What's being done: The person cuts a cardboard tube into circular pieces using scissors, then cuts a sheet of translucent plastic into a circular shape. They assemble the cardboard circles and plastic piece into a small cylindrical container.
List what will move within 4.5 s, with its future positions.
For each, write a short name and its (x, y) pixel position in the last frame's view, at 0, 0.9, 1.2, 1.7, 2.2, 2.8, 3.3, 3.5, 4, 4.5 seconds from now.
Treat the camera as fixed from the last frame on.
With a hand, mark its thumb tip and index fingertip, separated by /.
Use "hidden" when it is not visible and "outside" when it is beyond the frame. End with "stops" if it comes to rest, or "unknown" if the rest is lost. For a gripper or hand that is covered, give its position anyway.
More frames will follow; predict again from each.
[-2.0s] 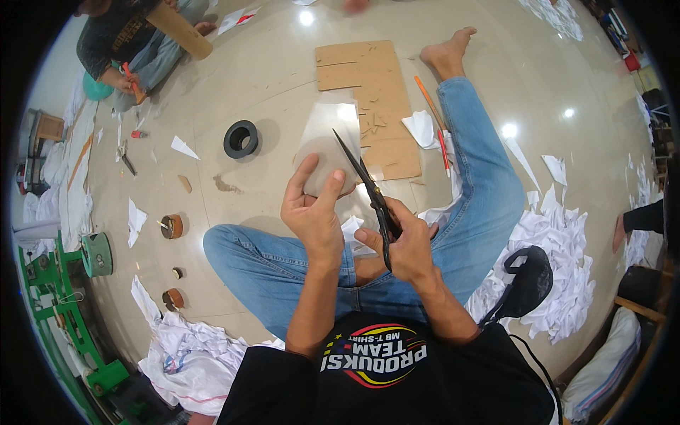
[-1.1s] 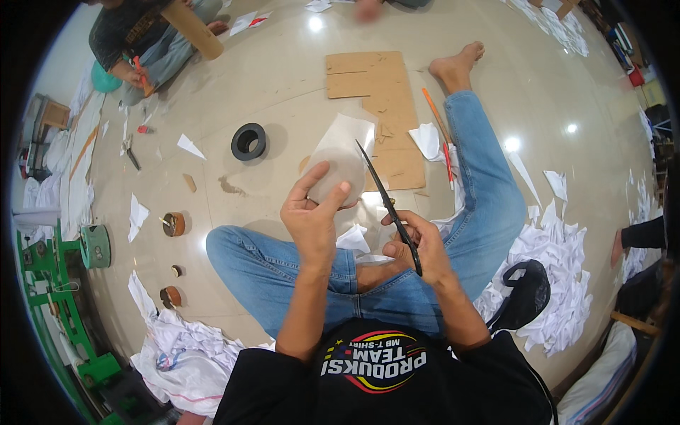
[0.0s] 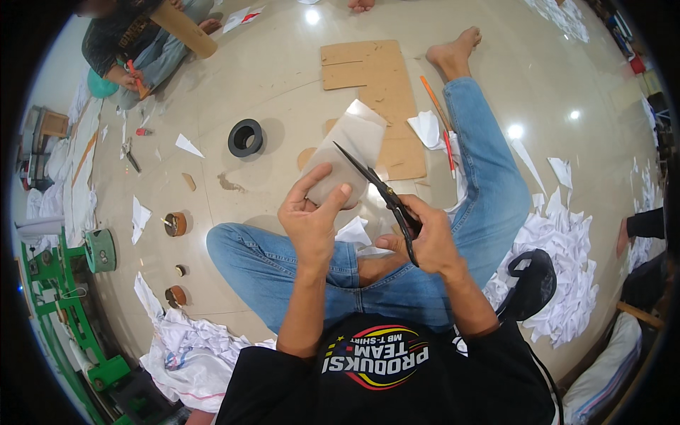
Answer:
black scissors: (387, 193) (393, 189) (392, 189) (404, 195) (403, 201) (413, 187) (415, 150) (433, 157) (441, 146) (442, 143)
translucent plastic sheet: (343, 165) (346, 168) (345, 169) (355, 171) (352, 180) (358, 183) (375, 182) (388, 188) (383, 174) (383, 169)
brown cardboard disc: (336, 181) (336, 179) (336, 180) (347, 183) (346, 188) (355, 185) (374, 184) (386, 189) (383, 176) (383, 171)
left hand: (345, 186)/(326, 164) (346, 186)/(330, 163) (347, 187)/(331, 164) (357, 188)/(346, 165) (353, 197)/(345, 173) (359, 194)/(352, 169) (375, 200)/(370, 177) (390, 202)/(386, 180) (375, 184)/(353, 161) (360, 181)/(352, 173)
right hand: (373, 244)/(392, 206) (388, 231)/(402, 200) (392, 227)/(403, 203) (398, 236)/(408, 215) (405, 242)/(412, 223) (403, 219)/(411, 207) (392, 188)/(403, 161) (403, 187)/(418, 161) (405, 175)/(421, 153) (400, 171)/(420, 151)

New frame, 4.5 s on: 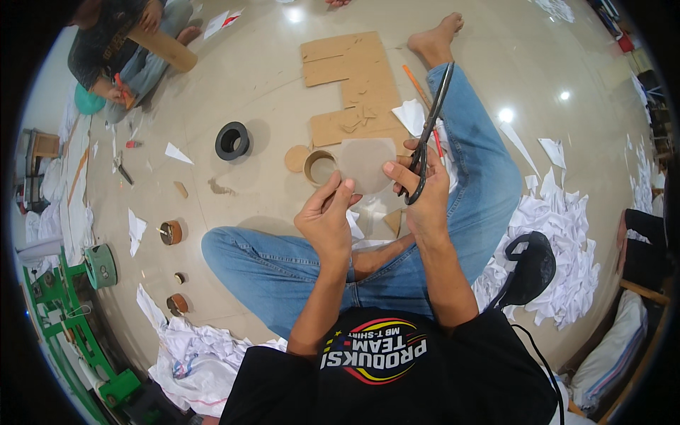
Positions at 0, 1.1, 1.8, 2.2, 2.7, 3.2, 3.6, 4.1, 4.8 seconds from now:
black scissors: (426, 134) (421, 135) (398, 176) (374, 190) (374, 188) (378, 189) (385, 185) (385, 182) (392, 182)
translucent plastic sheet: (368, 166) (361, 163) (332, 158) (325, 160) (326, 161) (327, 161) (327, 167) (332, 171) (337, 175)
brown cardboard disc: (368, 168) (361, 166) (332, 163) (326, 165) (326, 166) (327, 166) (328, 171) (333, 174) (336, 178)
left hand: (346, 180)/(338, 172) (357, 176)/(334, 157) (343, 166)/(322, 148) (331, 168)/(309, 150) (334, 170)/(310, 152) (335, 170)/(314, 151) (337, 176)/(321, 155) (342, 179)/(327, 159) (344, 185)/(333, 164)
right hand: (385, 166)/(404, 144) (381, 166)/(398, 144) (375, 207)/(388, 187) (358, 234)/(379, 201) (363, 229)/(382, 203) (365, 229)/(383, 203) (376, 235)/(393, 198) (379, 226)/(397, 203) (390, 233)/(405, 196)

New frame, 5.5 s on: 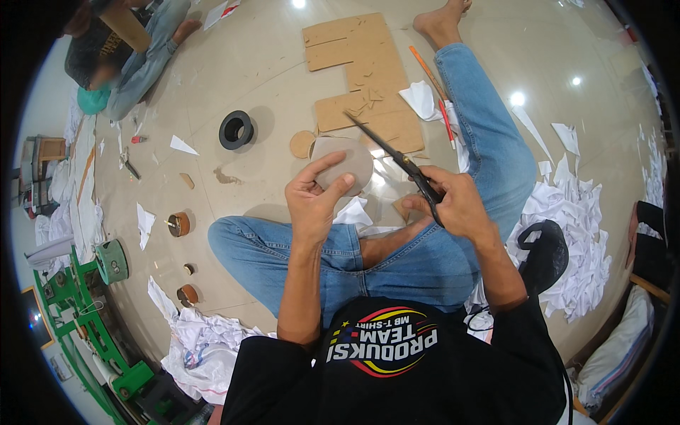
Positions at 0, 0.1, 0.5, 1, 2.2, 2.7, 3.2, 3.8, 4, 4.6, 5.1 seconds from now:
black scissors: (404, 163) (412, 160) (399, 171) (391, 177) (396, 175) (404, 165) (398, 172) (405, 166) (409, 144) (394, 124) (396, 120)
translucent plastic sheet: (343, 165) (344, 164) (342, 182) (338, 187) (342, 190) (337, 185) (340, 191) (340, 188) (337, 174) (332, 158) (333, 157)
brown cardboard disc: (343, 167) (344, 166) (342, 184) (339, 190) (342, 192) (337, 186) (340, 192) (341, 189) (337, 175) (332, 159) (333, 158)
left hand: (351, 177)/(342, 154) (352, 177)/(343, 154) (344, 191)/(346, 169) (333, 206)/(342, 187) (340, 206)/(351, 187) (331, 201)/(345, 185) (331, 205)/(347, 191) (331, 204)/(344, 190) (339, 192)/(335, 147) (344, 165)/(310, 133) (343, 164)/(307, 133)
right hand: (401, 210)/(416, 182) (404, 209)/(417, 180) (408, 228)/(420, 179) (404, 225)/(414, 183) (410, 217)/(419, 181) (415, 215)/(425, 173) (415, 214)/(424, 176) (416, 204)/(422, 173) (401, 189)/(407, 159) (360, 163)/(376, 138) (364, 155)/(376, 133)

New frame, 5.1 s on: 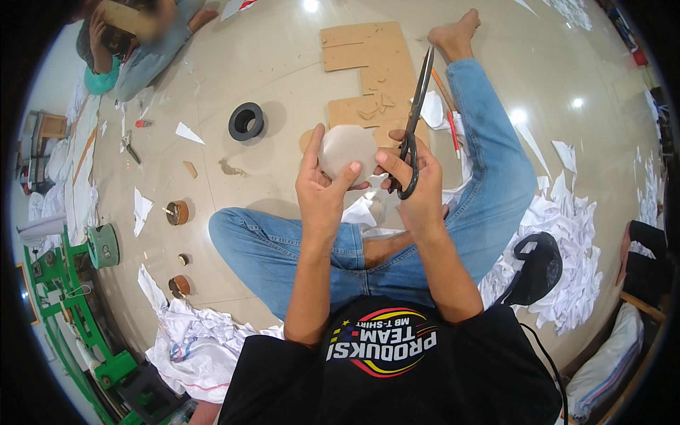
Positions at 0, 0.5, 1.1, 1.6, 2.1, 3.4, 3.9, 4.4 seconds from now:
black scissors: (413, 123) (415, 122) (418, 120) (401, 133) (404, 127) (403, 133) stops
translucent plastic sheet: (348, 154) (351, 153) (354, 156) (353, 165) (318, 168) (335, 173) (335, 173) (332, 162)
brown cardboard disc: (348, 155) (351, 154) (354, 157) (353, 166) (318, 168) (338, 173) (340, 173) (342, 160)
left hand: (359, 161)/(323, 129) (363, 160)/(324, 129) (368, 165)/(323, 129) (348, 164)/(343, 155) (312, 167)/(309, 163) (329, 173)/(344, 171) (329, 172)/(333, 162) (337, 165)/(336, 155)
right hand: (380, 154)/(390, 135) (382, 153)/(391, 135) (381, 154)/(395, 136) (371, 161)/(386, 144) (408, 152)/(415, 145) (338, 203)/(333, 144) (337, 203)/(331, 145) (343, 185)/(332, 138)

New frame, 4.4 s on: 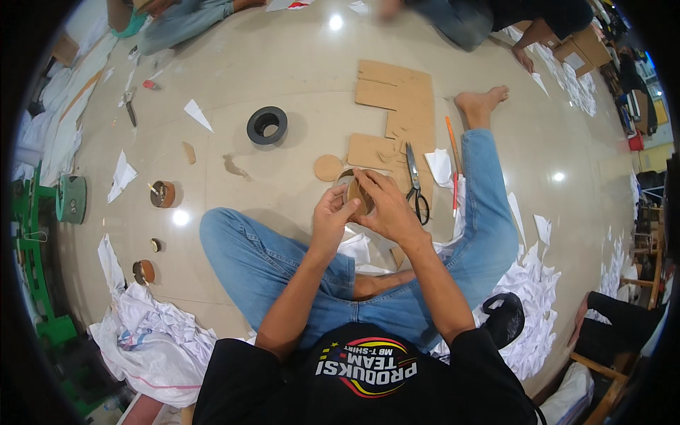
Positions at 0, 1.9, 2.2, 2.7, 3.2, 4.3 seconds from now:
brown cardboard disc: (359, 195) (351, 187) stops
left hand: (354, 199)/(352, 188) (344, 195)/(337, 180) (344, 192)/(335, 176) (347, 199)/(328, 166) (357, 206)/(335, 158) (356, 206)/(346, 174)
right hand: (354, 219)/(358, 172) (354, 207)/(355, 170) (352, 202)/(355, 167) (354, 207)/(364, 159) (361, 207)/(375, 161) (361, 204)/(365, 175)

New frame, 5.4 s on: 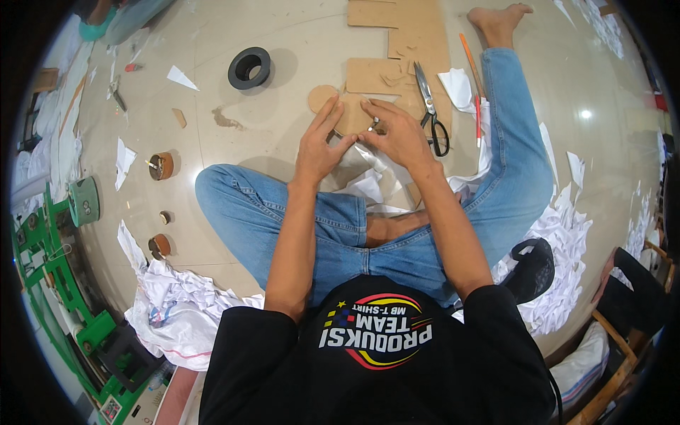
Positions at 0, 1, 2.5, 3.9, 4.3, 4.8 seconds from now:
left hand: (353, 140)/(343, 103) (347, 143)/(342, 106) (350, 137)/(342, 104) (349, 117)/(333, 109) (351, 116)/(346, 119) (346, 119)/(333, 113)
right hand: (365, 135)/(366, 103) (365, 136)/(365, 103) (360, 137)/(362, 106) (362, 124)/(361, 110) stops

